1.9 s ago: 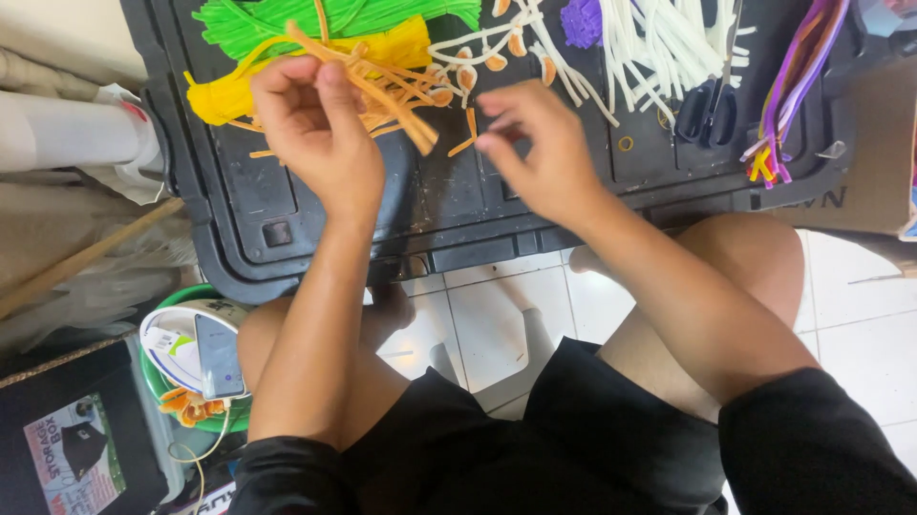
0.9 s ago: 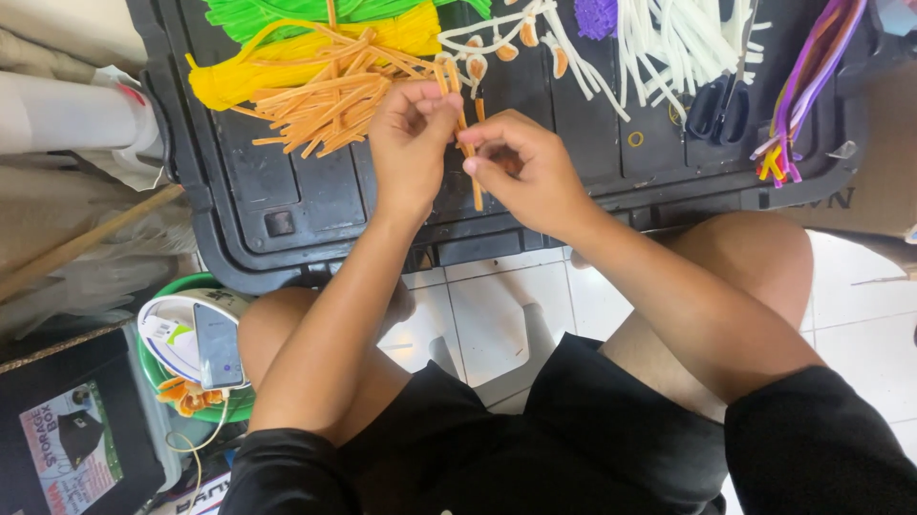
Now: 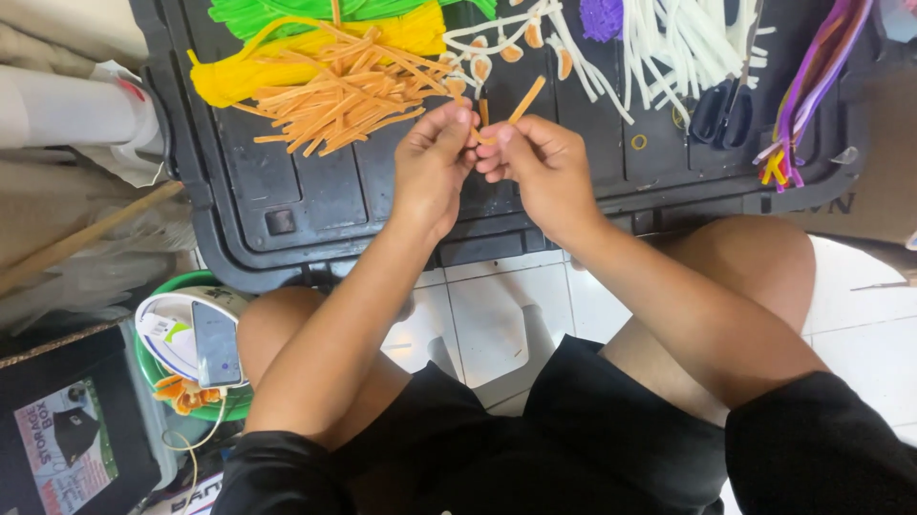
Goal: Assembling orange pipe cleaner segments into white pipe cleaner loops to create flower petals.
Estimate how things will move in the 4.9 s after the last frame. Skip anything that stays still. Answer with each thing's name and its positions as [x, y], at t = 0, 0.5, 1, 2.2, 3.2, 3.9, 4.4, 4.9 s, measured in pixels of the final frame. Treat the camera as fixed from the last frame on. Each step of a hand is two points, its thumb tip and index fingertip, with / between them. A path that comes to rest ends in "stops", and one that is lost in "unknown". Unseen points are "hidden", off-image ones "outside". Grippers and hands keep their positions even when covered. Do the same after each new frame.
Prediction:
orange pipe cleaner: [494, 132] [492, 141] [483, 131] [495, 137] [501, 151] [499, 144] [482, 126] [484, 125]
left hand: [463, 113]/[468, 105] [484, 115]/[493, 113] [486, 127]/[495, 125] [501, 142]/[513, 139] [501, 163]/[517, 166] [493, 131]/[501, 132] [474, 117]/[481, 109] [482, 123]/[489, 114]
right hand: [504, 128]/[483, 136] [502, 145]/[503, 176] [527, 132]/[526, 117] [518, 127]/[510, 115] [527, 151]/[524, 142] [521, 138]/[530, 128] [501, 157]/[500, 153] [502, 157]/[499, 150]

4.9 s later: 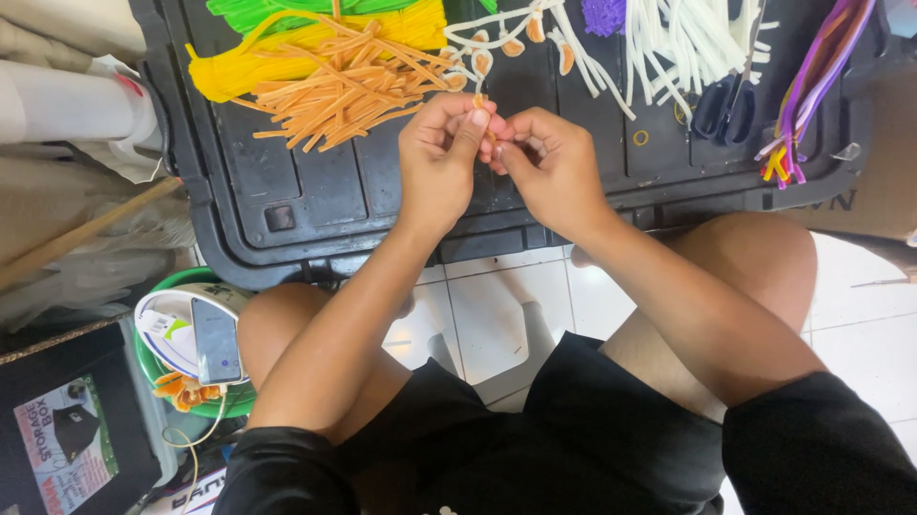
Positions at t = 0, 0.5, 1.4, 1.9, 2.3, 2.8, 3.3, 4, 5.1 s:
orange pipe cleaner: [484, 120] [484, 121] [471, 124] [495, 139] [506, 147] [501, 176] [510, 152] [520, 144] [484, 127]
left hand: [482, 118]/[489, 110] [482, 120]/[487, 113] [459, 109]/[461, 101] [483, 131]/[488, 125] [501, 154]/[499, 163] [489, 173]/[503, 183] [504, 157]/[508, 160] [514, 151]/[524, 146] [487, 123]/[494, 119]
right hand: [502, 153]/[499, 146] [503, 151]/[496, 145] [497, 152]/[496, 152] [524, 138]/[525, 127] [519, 142]/[523, 139] [508, 163]/[511, 157] [529, 152]/[525, 147] [533, 140]/[533, 136] [498, 143]/[494, 157]

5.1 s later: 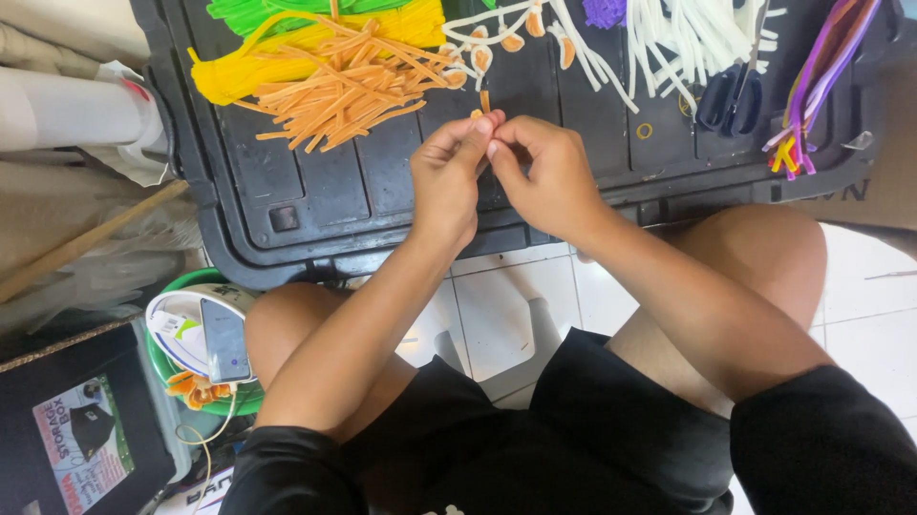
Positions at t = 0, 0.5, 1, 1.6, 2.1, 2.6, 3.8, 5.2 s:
orange pipe cleaner: [483, 126] [483, 125] [496, 119] [507, 128] [497, 137] [490, 121] hidden [487, 103]
white pipe cleaner: hidden hidden hidden hidden hidden hidden [494, 146] [509, 128]
left hand: [486, 122]/[494, 118] [486, 122]/[495, 115] [499, 125]/[504, 113] [504, 144]/[505, 135] [484, 132]/[484, 129] [486, 130]/[487, 102] [480, 113]/[505, 105] [506, 145]/[528, 172]
right hand: [498, 142]/[494, 156] [494, 142]/[491, 162] [503, 145]/[498, 162] [525, 131]/[521, 128] [565, 111]/[564, 102] [658, 40]/[668, 32] [530, 129]/[530, 124] [519, 127]/[523, 116]

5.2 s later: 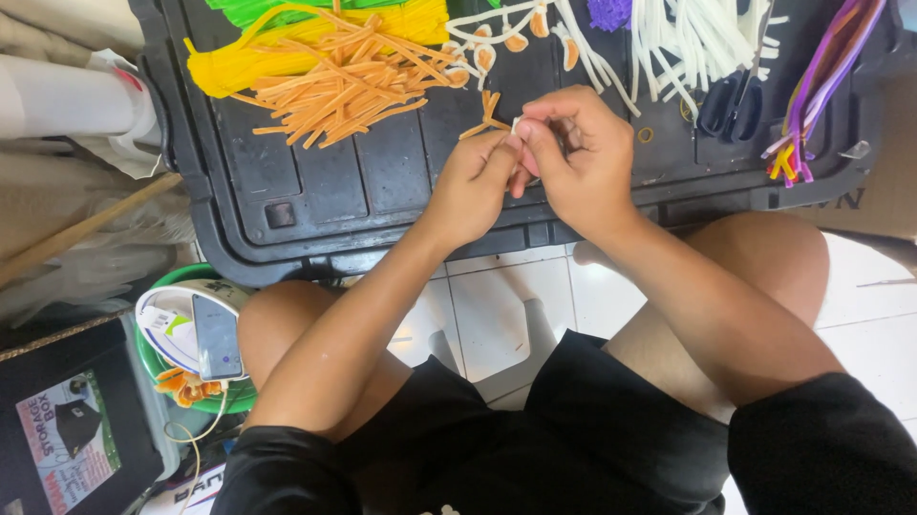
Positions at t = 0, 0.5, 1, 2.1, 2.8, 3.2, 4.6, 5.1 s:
white pipe cleaner: [514, 129] [508, 125] [505, 130] [514, 155] [491, 127] stops
left hand: [511, 145]/[532, 173] [505, 140]/[521, 168] [499, 144]/[513, 176] [521, 164]/[529, 158] [481, 107]/[500, 106] [475, 107]/[496, 104] [483, 110]/[503, 111] [493, 114]/[508, 113]
right hand: [525, 128]/[530, 116] [526, 133]/[511, 112] [523, 143]/[508, 123] [534, 146]/[541, 156] [500, 156]/[513, 139] [499, 148]/[504, 144] stops

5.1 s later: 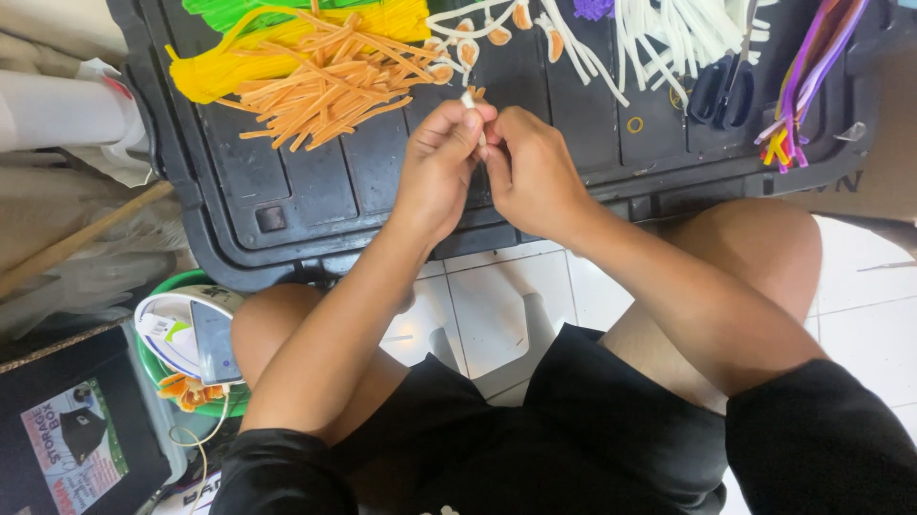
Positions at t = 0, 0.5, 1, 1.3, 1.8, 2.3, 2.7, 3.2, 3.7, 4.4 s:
orange pipe cleaner: [480, 94] [480, 94] [480, 94] [480, 94] [490, 121] [496, 98] [489, 88] [500, 123] [514, 147] [491, 156]
bent orange pipe cleaner segment: [471, 92] [471, 92] [471, 92] [471, 92] [476, 90] [480, 89] [471, 92] [485, 106] [507, 142] [487, 159]
white pipe cleaner: [477, 126] [486, 109] [494, 115] [510, 122] [531, 105] [545, 103] [543, 104] [510, 104] [510, 104] [491, 93]
left hand: [479, 111]/[494, 109] [484, 122]/[486, 109] [483, 119]/[480, 120] [469, 107]/[470, 117] [479, 116]/[484, 102] [485, 105]/[475, 93] [477, 99]/[481, 94] [492, 107]/[487, 94] [510, 119]/[511, 110] [489, 104]/[488, 102]
right hand: [489, 143]/[490, 147] [498, 141]/[502, 133] [504, 127]/[507, 130] [517, 110]/[517, 113] [542, 96]/[545, 95] [555, 91]/[563, 90] [554, 96]/[560, 95] [522, 107]/[527, 103] [526, 103]/[528, 99] [496, 153]/[488, 164]

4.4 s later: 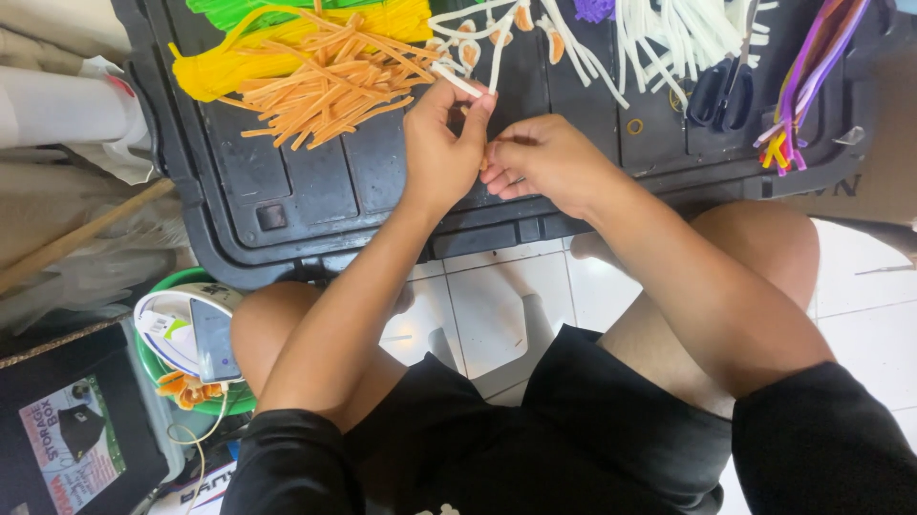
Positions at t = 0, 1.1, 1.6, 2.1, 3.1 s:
orange pipe cleaner: [487, 154] [450, 231] [500, 110] [483, 136] hidden
bent orange pipe cleaner segment: [484, 159] [446, 234] [496, 110] [479, 135] hidden
white pipe cleaner: [489, 93] [420, 60] [496, 129] [491, 113] [492, 115]
left hand: [486, 104]/[486, 102] [424, 70]/[421, 62] [491, 139]/[485, 141] [477, 120]/[481, 108] [490, 118]/[516, 117]
right hand: [494, 153]/[486, 163] [472, 231]/[477, 233] [522, 113]/[518, 97] [506, 131]/[497, 118] [504, 124]/[487, 106]

